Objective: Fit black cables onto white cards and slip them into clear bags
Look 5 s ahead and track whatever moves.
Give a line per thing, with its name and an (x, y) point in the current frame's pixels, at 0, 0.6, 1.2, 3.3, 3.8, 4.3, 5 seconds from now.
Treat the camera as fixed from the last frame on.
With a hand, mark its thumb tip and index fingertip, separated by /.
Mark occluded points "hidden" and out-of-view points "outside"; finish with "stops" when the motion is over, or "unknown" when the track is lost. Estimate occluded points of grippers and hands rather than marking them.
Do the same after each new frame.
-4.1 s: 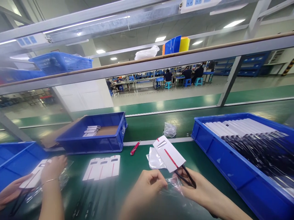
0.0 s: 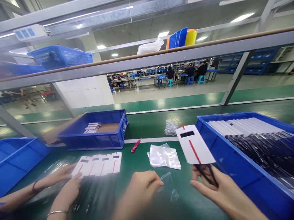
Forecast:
white card with red stripe and black cable: hidden (176, 149) (171, 150) hidden hidden (201, 200) (167, 164)
clear plastic bag: (169, 187) (172, 190) (175, 196) (168, 192) (167, 193) (163, 191) (166, 163)
left hand: (160, 180)/(160, 190) (164, 183)/(165, 193) (168, 189)/(169, 196) (160, 180)/(161, 190) (163, 180)/(165, 182) (184, 215)/(183, 176) (152, 156)/(158, 149)

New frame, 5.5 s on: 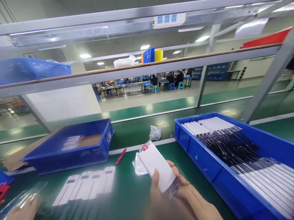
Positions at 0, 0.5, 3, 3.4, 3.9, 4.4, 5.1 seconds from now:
white card with red stripe and black cable: (157, 166) (211, 150) (195, 132) (188, 130) (191, 132) stops
clear plastic bag: (158, 167) (211, 150) (195, 132) (188, 130) (191, 132) stops
left hand: (154, 165)/(169, 163) (219, 147)/(237, 161) unknown

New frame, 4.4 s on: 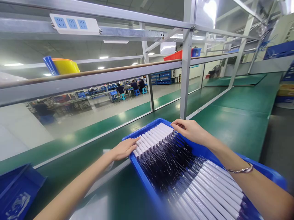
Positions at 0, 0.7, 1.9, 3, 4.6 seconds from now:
left hand: (137, 146)/(141, 139) (140, 149)/(144, 144) (138, 150)/(141, 149) (155, 141)/(157, 137) (176, 183)/(170, 157)
right hand: (173, 125)/(172, 129) (171, 128)/(170, 132) (168, 149)/(168, 151) (173, 133)/(172, 136) unknown

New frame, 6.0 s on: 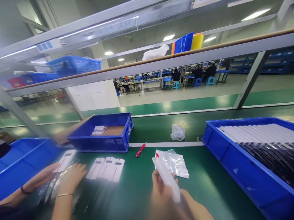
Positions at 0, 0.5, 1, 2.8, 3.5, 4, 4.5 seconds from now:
white card with red stripe and black cable: (166, 176) hidden hidden (174, 164) (195, 199) outside outside
clear plastic bag: (175, 164) (175, 164) (174, 163) (157, 191) outside outside outside
left hand: (121, 166)/(120, 152) (173, 153)/(170, 151) (172, 151)/(172, 153) (151, 177)/(153, 183) (161, 204)/(162, 205) outside outside

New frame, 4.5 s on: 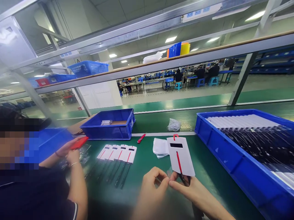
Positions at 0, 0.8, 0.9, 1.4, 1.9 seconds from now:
white card with red stripe and black cable: (181, 156) (155, 145) (155, 143) (157, 145) (157, 140)
clear plastic bag: (170, 180) (157, 163) (157, 162) (161, 159) (155, 162)
left hand: (166, 177)/(167, 183) (148, 154)/(148, 150) (147, 152)/(148, 150) (151, 149)/(149, 155) (157, 156)/(154, 161)
right hand: (170, 181)/(172, 183) (152, 162)/(156, 163) (151, 160)/(155, 161) (158, 164)/(159, 162) (154, 152)/(156, 154)

